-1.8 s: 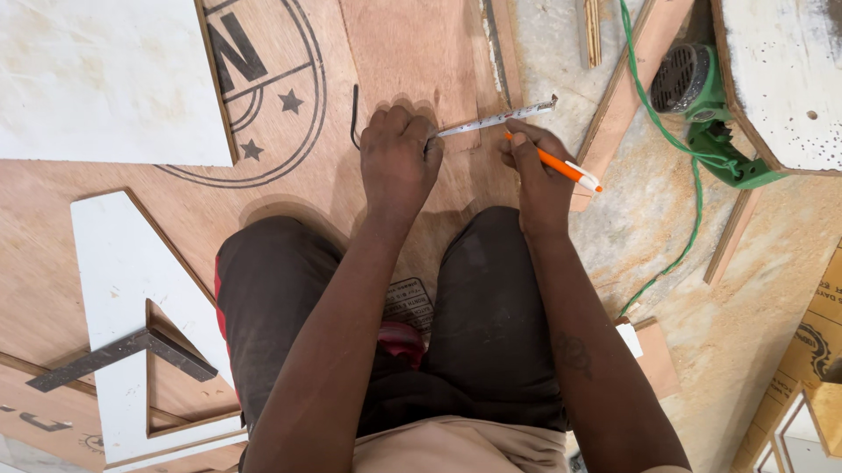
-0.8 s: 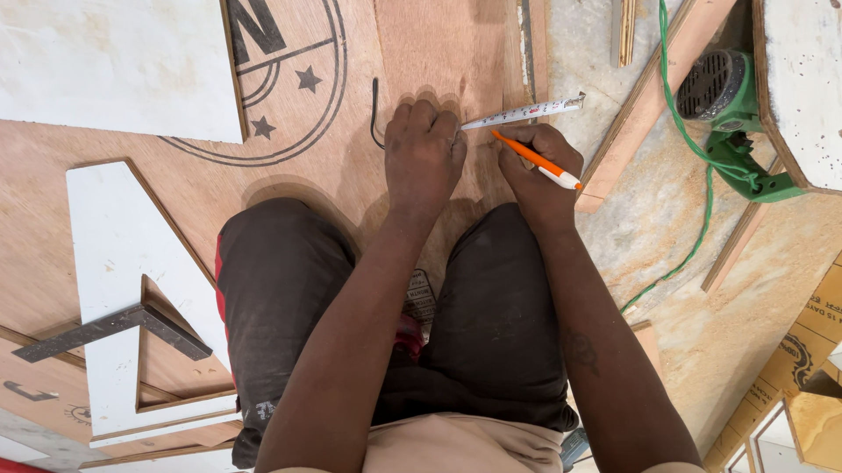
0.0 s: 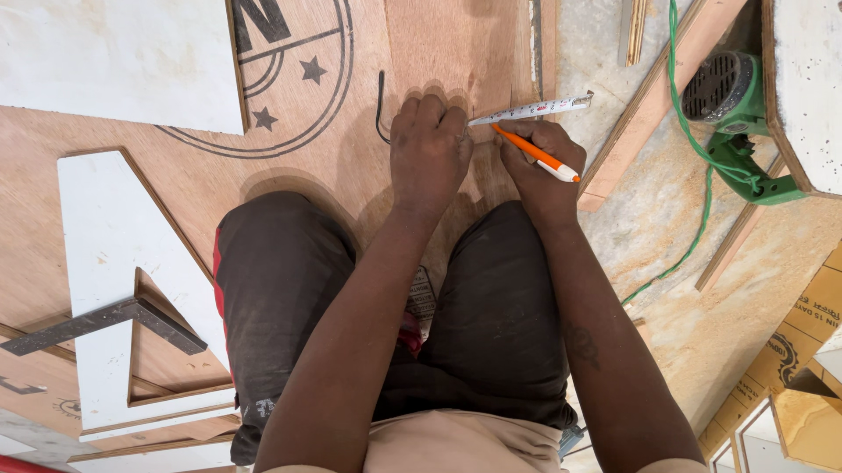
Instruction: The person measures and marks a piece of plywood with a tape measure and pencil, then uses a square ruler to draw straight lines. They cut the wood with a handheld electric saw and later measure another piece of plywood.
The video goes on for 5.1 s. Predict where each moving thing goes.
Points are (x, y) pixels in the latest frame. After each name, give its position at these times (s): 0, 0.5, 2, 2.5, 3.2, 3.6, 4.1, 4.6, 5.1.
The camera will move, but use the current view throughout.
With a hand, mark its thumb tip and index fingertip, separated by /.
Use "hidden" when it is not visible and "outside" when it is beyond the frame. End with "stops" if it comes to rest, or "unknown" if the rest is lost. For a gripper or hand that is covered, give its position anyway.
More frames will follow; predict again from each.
blue tape measure: (439, 129) (443, 128) (443, 130) (444, 129) (443, 128) (421, 103) (396, 48) (391, 25) (391, 26)
orange and white pen: (537, 154) (540, 154) (541, 153) (542, 153) (543, 154) (557, 148) outside outside outside
left hand: (463, 140)/(459, 127) (465, 141)/(463, 127) (465, 137)/(461, 117) (465, 139)/(462, 117) (465, 135)/(462, 117) (439, 104)/(437, 91) outside (374, 15)/outside (372, 17)/outside
right hand: (499, 141)/(506, 124) (503, 140)/(510, 126) (506, 141)/(510, 129) (505, 140)/(509, 129) (513, 139)/(515, 132) (524, 128)/(528, 114) outside outside outside

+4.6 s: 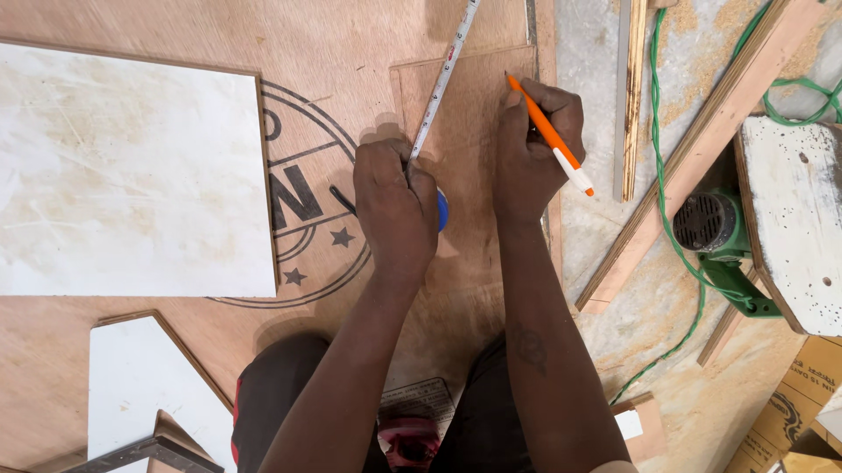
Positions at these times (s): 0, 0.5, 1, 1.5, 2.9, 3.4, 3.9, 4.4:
blue tape measure: (435, 206) (434, 203) (435, 202) (433, 207) (284, 362) stops
orange and white pen: (550, 134) (548, 134) (545, 131) (557, 148) (478, 244) (403, 421) (459, 293) (478, 303)
black metal try square: (142, 451) (142, 451) (142, 451) (142, 451) outside (110, 432) (443, 202) (501, 201)
left hand: (412, 172)/(406, 158) (409, 169)/(403, 152) (406, 170)/(400, 153) (405, 171)/(402, 156) (188, 464)/outside outside/(171, 467) (423, 313)/(435, 260) (461, 244)/(474, 143)
right hand: (517, 95)/(526, 91) (513, 95)/(521, 90) (513, 93)/(520, 87) (525, 103)/(537, 96) (436, 258)/(495, 213) (374, 410)/(360, 389) (449, 271)/(454, 257) (476, 272)/(472, 265)

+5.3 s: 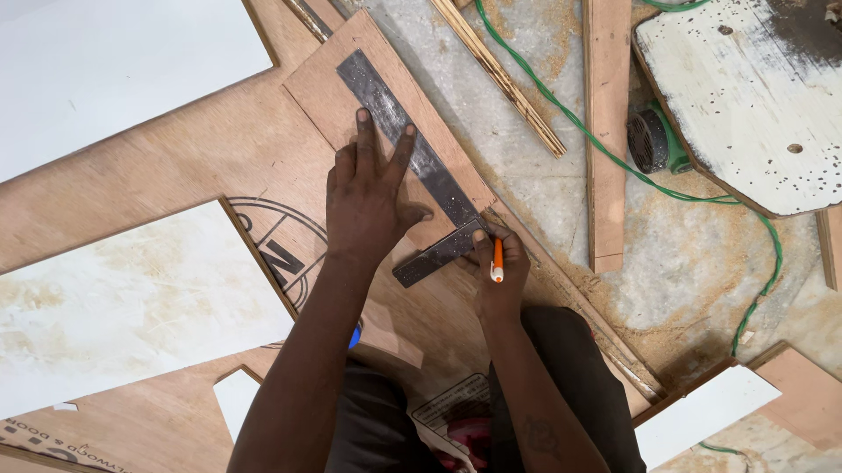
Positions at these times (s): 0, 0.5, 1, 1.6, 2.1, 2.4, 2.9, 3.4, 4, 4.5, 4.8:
blue tape measure: (355, 336) (355, 336) (355, 336) (355, 336) (355, 336) (355, 336) (355, 336) (355, 336) (347, 313) (383, 245) (391, 223)
orange and white pen: (497, 259) (500, 258) (499, 256) (493, 256) (494, 256) (491, 252) (494, 253) (490, 266) (456, 327) (443, 281) (480, 229)
black metal try square: (432, 171) (428, 168) (428, 170) (426, 167) (428, 167) (428, 162) (432, 162) (428, 174) (402, 267) (437, 286) (437, 286)
left hand: (432, 219)/(410, 129) (428, 219)/(417, 130) (426, 220)/(415, 129) (425, 219)/(410, 127) (425, 220)/(411, 127) (424, 216)/(410, 124) (424, 217)/(411, 124) (413, 210)/(383, 128) (365, 326)/(340, 294) (385, 257)/(383, 230) (420, 246)/(394, 197)
right hand: (480, 234)/(480, 227) (481, 232)/(480, 227) (480, 230)/(481, 227) (476, 230)/(476, 224) (475, 228)/(476, 219) (473, 226)/(475, 218) (475, 226)/(476, 215) (475, 243)/(477, 232) (422, 304)/(426, 282) (405, 260)/(410, 228) (420, 203)/(418, 191)

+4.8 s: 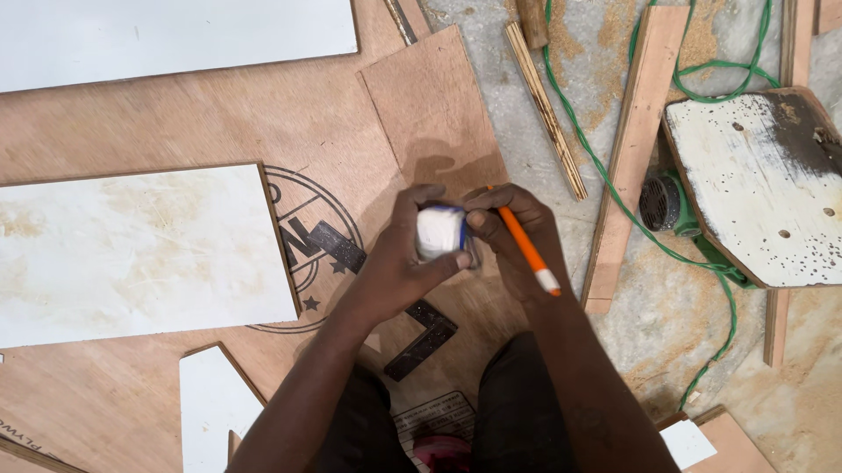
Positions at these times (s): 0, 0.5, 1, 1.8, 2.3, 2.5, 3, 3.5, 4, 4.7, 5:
blue tape measure: (442, 233) (433, 202) (407, 66) (418, 44) (408, 61) (407, 64) (401, 59) (392, 49) (392, 43) (413, 52) (418, 38)
orange and white pen: (526, 247) (501, 209) (545, 54) (501, 71) (485, 93) (490, 91) (562, 75) (510, 91) (513, 84) (506, 74) (501, 70)
left hand: (470, 256)/(449, 210) (449, 219)/(446, 165) (415, 66)/(409, 57) (417, 61)/(412, 54) (410, 80)/(407, 67) (410, 79)/(404, 65) (401, 75)/(401, 65) (394, 73)/(396, 60) (395, 69)/(395, 57) (409, 70)/(407, 62) (411, 55)/(411, 54)
right hand: (473, 218)/(472, 207) (447, 188)/(454, 174) (519, 24)/(524, 14) (501, 31)/(504, 14) (482, 52)/(481, 46) (483, 50)/(482, 47) (508, 44)/(502, 40) (474, 72)/(477, 63) (477, 66)/(480, 58) (472, 47)/(488, 36) (470, 47)/(489, 30)

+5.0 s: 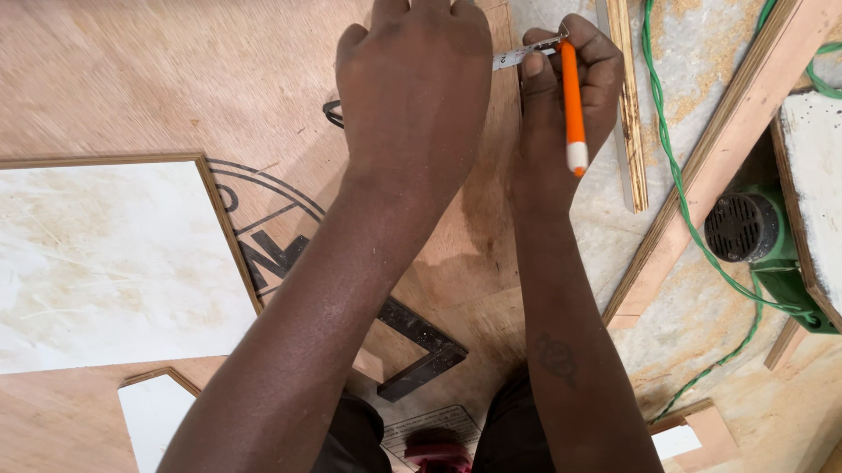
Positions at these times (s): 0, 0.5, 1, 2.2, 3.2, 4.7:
blue tape measure: (467, 66) (414, 83) (424, 70) (428, 51) (425, 50) (425, 42)
orange and white pen: (574, 108) (585, 113) (593, 103) (615, 125) (601, 130) (563, 105)
left hand: (435, 60)/(439, 64) (403, 72)/(398, 55) (410, 59)/(405, 69) (414, 56)/(411, 67) (406, 60)/(411, 61) (413, 49)/(412, 49)
right hand: (533, 60)/(568, 34) (559, 52)/(586, 45) (572, 41)/(588, 32) (575, 64)/(588, 52) (553, 81)/(560, 65) (510, 57)/(515, 54)

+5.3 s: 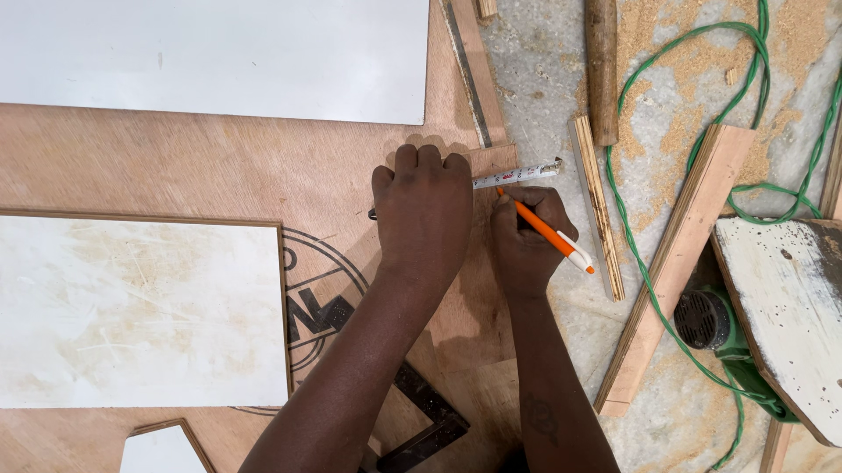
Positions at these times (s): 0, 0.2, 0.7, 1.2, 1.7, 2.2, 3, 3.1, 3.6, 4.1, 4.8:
blue tape measure: (451, 187) (452, 186) (453, 185) (454, 186) (454, 185) (453, 184) (453, 180) (448, 191) (252, 439) outside outside
orange and white pen: (546, 230) (550, 234) (546, 229) (552, 235) (550, 231) (556, 230) (572, 239) (558, 249) (465, 460) (501, 417) (493, 413)
black metal try square: (420, 390) (420, 390) (420, 390) (420, 390) (420, 390) (420, 390) (420, 390) (420, 390) (442, 423) (490, 362) (466, 353)
left hand: (446, 187)/(443, 190) (446, 188)/(444, 189) (446, 189)/(444, 189) (446, 191)/(447, 189) (444, 187)/(446, 188) (445, 187)/(445, 187) (450, 186)/(452, 177) (449, 190)/(450, 180) (280, 462)/(249, 463) outside/(416, 453) (450, 378)/(441, 282)
right hand: (507, 198)/(510, 197) (508, 199)/(510, 197) (509, 198)/(511, 197) (510, 198)/(513, 199) (511, 197)/(514, 197) (512, 197)/(512, 197) (549, 188)/(546, 188) (551, 201)/(543, 200) (456, 451)/(480, 427) (490, 402)/(501, 388) (482, 388)/(493, 386)

